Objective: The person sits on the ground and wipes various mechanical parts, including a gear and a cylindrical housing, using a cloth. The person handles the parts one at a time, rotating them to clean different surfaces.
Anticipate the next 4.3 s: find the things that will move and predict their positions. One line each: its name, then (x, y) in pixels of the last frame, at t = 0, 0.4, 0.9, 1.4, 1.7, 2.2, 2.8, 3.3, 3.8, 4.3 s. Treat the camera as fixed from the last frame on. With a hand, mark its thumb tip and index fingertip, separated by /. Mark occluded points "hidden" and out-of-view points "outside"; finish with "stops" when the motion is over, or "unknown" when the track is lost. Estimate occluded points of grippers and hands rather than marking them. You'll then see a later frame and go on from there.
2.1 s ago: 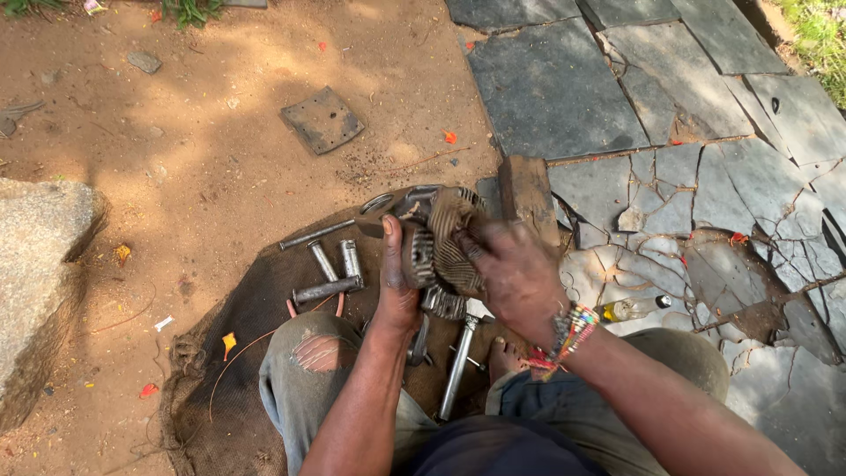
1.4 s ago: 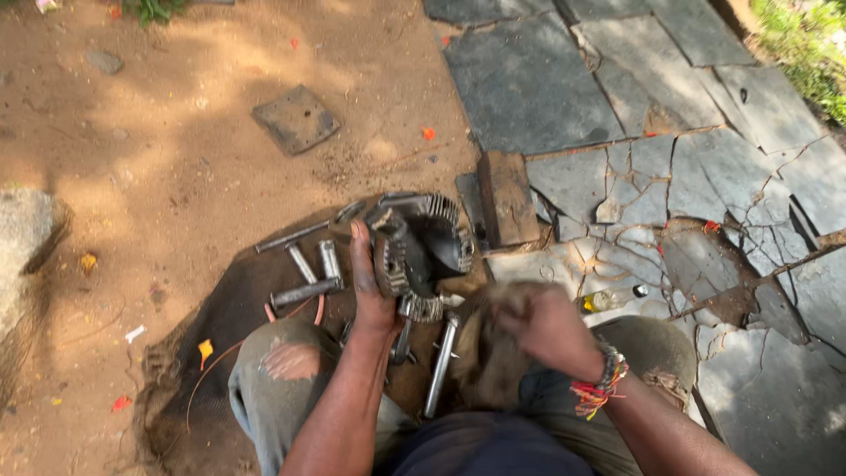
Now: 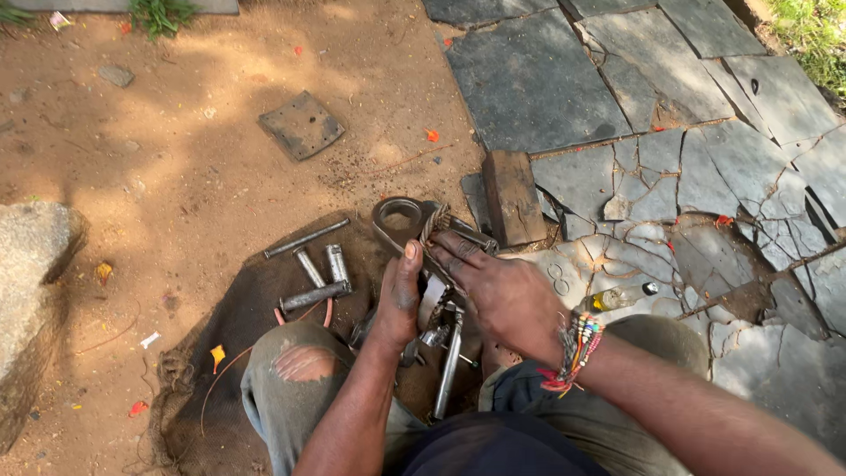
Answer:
dark metal flange yoke with serrated teeth: (422, 249) (439, 265) (437, 268) (426, 244) (426, 252) (430, 270) (427, 266) (427, 271) (425, 275) (420, 277)
brown striped cloth: (438, 222) (488, 376) (467, 319) (453, 264) (465, 268) (467, 252) (481, 239) (473, 246) (476, 251) (466, 274)
left hand: (410, 245)/(451, 253) (412, 244)/(449, 245) (425, 257)/(460, 275) (403, 243)/(440, 248) (408, 248)/(440, 262) (415, 245)/(446, 251) (414, 245)/(435, 247) (411, 253)/(436, 255) (408, 257)/(429, 254) (399, 256)/(424, 256)
right hand: (478, 297)/(446, 253) (499, 317)/(480, 304) (470, 301)/(445, 265) (438, 321)/(421, 278) (453, 312)/(438, 265) (465, 315)/(451, 250) (462, 286)/(449, 248) (476, 288)/(464, 262) (477, 308)/(453, 259) (458, 307)/(463, 270)

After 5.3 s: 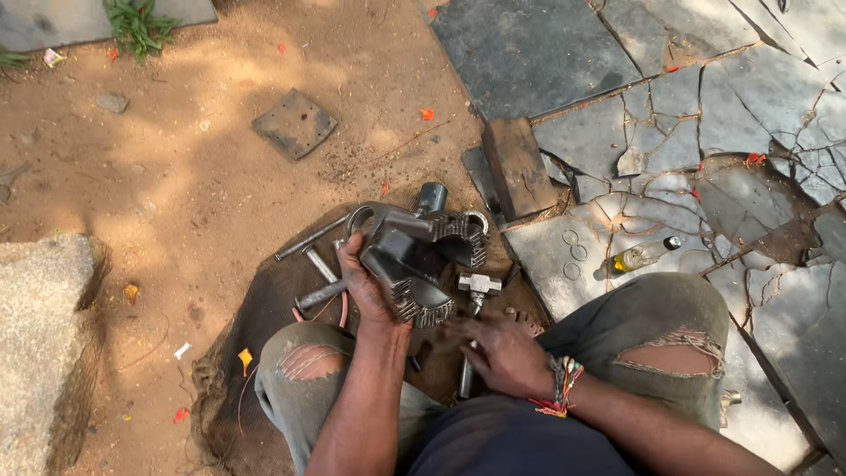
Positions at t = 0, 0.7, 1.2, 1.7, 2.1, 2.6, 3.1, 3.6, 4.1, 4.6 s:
dark metal flange yoke with serrated teeth: (415, 259) (408, 256) (401, 248) (400, 249) (397, 249) (398, 245) (399, 248) (410, 249) (407, 260) (391, 254)
brown striped cloth: (447, 354) (458, 274) (432, 274) (440, 268) (431, 276) (428, 275) (413, 233) (495, 222) (502, 273) (436, 255)
left hand: (354, 234)/(384, 215) (337, 228)/(371, 210) (344, 227)/(370, 207) (339, 228)/(364, 207) (342, 229)/(366, 213) (345, 231)/(379, 217) (373, 239)/(398, 226) (372, 236)/(390, 229) (346, 244)/(377, 220) (346, 240)/(381, 219)
right hand: (465, 351)/(449, 327) (460, 295)/(458, 269) (435, 284)/(433, 273) (436, 283)/(440, 280) (432, 279)/(421, 263) (433, 286)/(423, 272) (441, 282)/(418, 251) (496, 240)/(487, 218) (498, 213)/(505, 187) (445, 280)/(433, 248)

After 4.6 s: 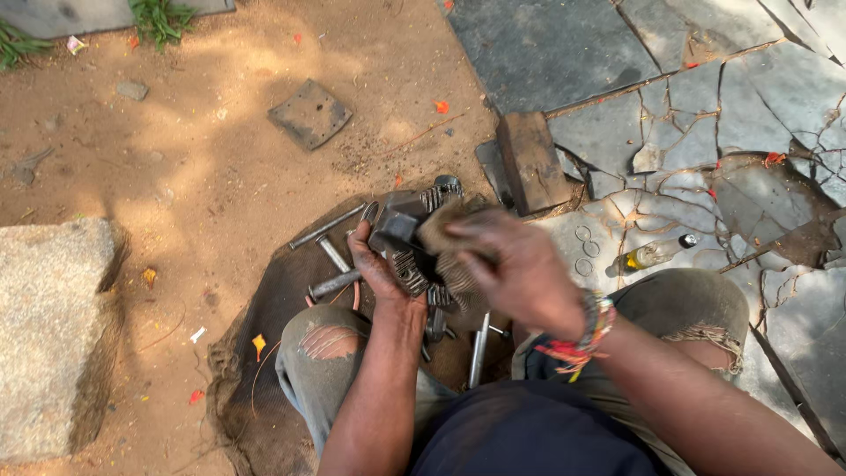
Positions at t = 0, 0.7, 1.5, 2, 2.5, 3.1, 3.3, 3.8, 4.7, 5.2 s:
dark metal flange yoke with serrated teeth: (407, 241) (401, 235) (409, 226) (411, 242) (415, 236) (417, 247) (418, 244) (408, 248) (454, 271) (460, 273)
brown striped cloth: (453, 241) (446, 250) (419, 249) (445, 268) (444, 258) (475, 264) (449, 269) (451, 269) (461, 218) (467, 189)
left hand: (364, 225)/(398, 206) (353, 221)/(383, 198) (377, 224)/(408, 214) (384, 230)/(399, 218) (386, 220)/(412, 209) (365, 227)/(392, 207) (363, 225)/(395, 202) (345, 230)/(375, 207) (455, 256)/(455, 256) (398, 260)/(451, 246)
right hand: (462, 265)/(451, 233) (451, 286)/(433, 252) (442, 296)/(412, 226) (465, 295)/(455, 258) (457, 287)/(441, 239) (490, 279)/(475, 256) (471, 294)/(455, 267) (465, 297)/(451, 273) (473, 255)/(452, 252) (484, 255)/(486, 218)

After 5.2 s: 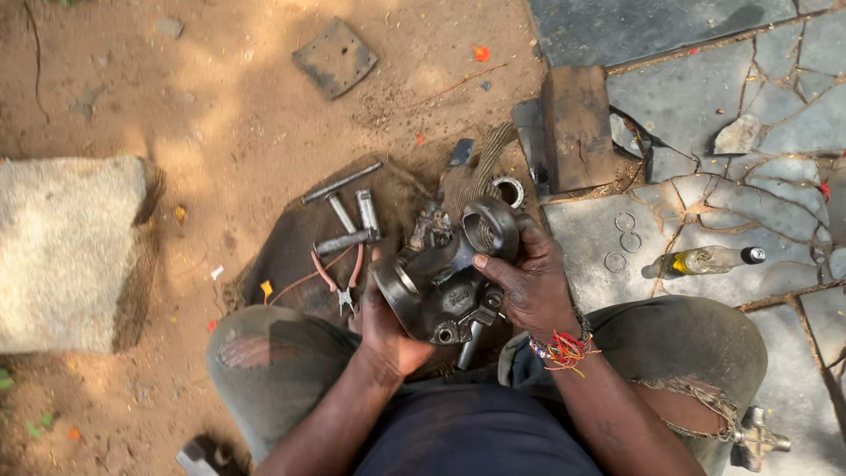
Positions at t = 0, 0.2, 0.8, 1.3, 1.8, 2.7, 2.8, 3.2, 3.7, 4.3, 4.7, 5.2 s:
dark metal flange yoke with serrated teeth: (447, 278) (437, 281) (393, 267) (353, 256) (379, 254) (369, 266) (373, 270) (366, 278) (341, 270) (382, 276) (388, 264) (397, 274)
brown striped cloth: (476, 178) (467, 182) (525, 227) (381, 317) (463, 363) (461, 327) (458, 302) (432, 327) (391, 360) (416, 368) (431, 356) (428, 342)
left hand: (379, 250)/(445, 243) (378, 253)/(440, 246) (344, 258)/(382, 236) (312, 246)/(357, 223) (327, 244)/(358, 226) (325, 261)/(357, 234) (328, 257)/(356, 235) (319, 259)/(350, 234) (306, 266)/(341, 234) (334, 261)/(370, 239) (334, 259)/(369, 234) (339, 261)/(376, 239)
right hand: (480, 262)/(493, 218) (471, 272)/(482, 234) (514, 246)/(528, 228) (379, 328)/(364, 302) (465, 333)/(480, 300) (466, 314)/(463, 302) (459, 306)/(460, 287) (432, 325)/(434, 310) (383, 367)/(371, 337) (427, 331)/(419, 318) (428, 356)/(418, 333) (422, 351)/(412, 327)

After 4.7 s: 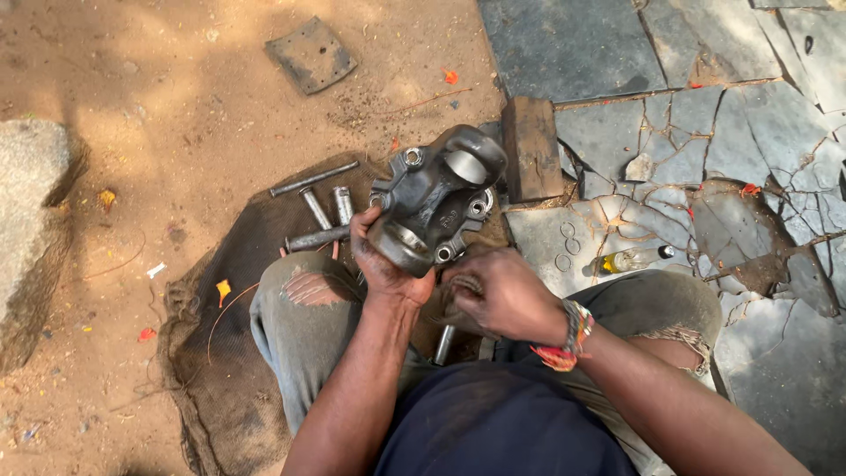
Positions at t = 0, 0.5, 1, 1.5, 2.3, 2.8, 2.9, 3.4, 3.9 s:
dark metal flange yoke with serrated teeth: (436, 198) (443, 208) (443, 213) (439, 212) (439, 222) (289, 326) (289, 327) (298, 340) (316, 324)
brown striped cloth: (460, 294) (455, 282) (454, 285) (463, 263) (507, 258) (387, 336) (380, 339) (408, 208) (222, 271)
left hand: (371, 207)/(401, 186) (375, 209)/(406, 191) (375, 210)/(407, 190) (377, 210)/(409, 191) (373, 215)/(414, 200) (203, 357)/(254, 344) (217, 363)/(245, 389) (292, 350)/(230, 259) (248, 325)/(225, 290)
right hand: (457, 293)/(447, 274) (450, 291)/(441, 270) (447, 305)/(438, 286) (477, 247)/(471, 222) (490, 232)/(511, 220) (366, 328)/(370, 304) (365, 326)/(366, 304) (407, 178)/(405, 166) (352, 341)/(343, 262)

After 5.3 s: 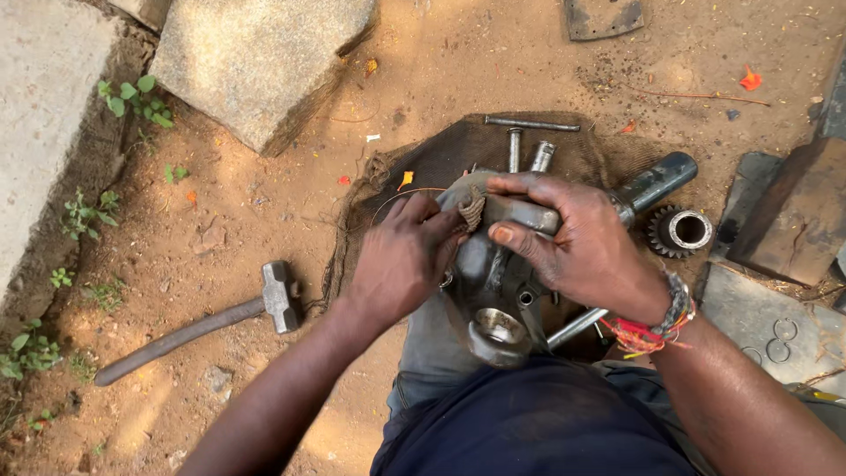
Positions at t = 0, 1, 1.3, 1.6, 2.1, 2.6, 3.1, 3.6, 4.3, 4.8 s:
dark metal flange yoke with serrated teeth: (500, 271) (497, 279) (492, 284) (480, 281) (479, 281) (487, 280) (489, 282) (506, 287) (501, 286) (471, 267)
brown striped cloth: (463, 204) (469, 209) (462, 222) (419, 296) (433, 271) (377, 257) (406, 295) (453, 260) (459, 231) (389, 298)
left hand: (460, 241)/(455, 220) (459, 250)/(461, 224) (448, 247)/(451, 236) (411, 320)/(414, 304) (426, 314)/(431, 284) (379, 277)/(413, 252) (414, 301)/(423, 283) (438, 305)/(444, 264) (459, 267)/(459, 251) (414, 337)/(424, 313)
right hand: (495, 233)/(499, 185) (513, 219)/(510, 186) (505, 223)/(510, 187) (507, 219)/(506, 190) (496, 225)/(501, 193) (503, 226)/(508, 192) (501, 233)/(509, 198) (504, 231)/(510, 196) (494, 232)/(501, 190) (477, 200)/(497, 171)

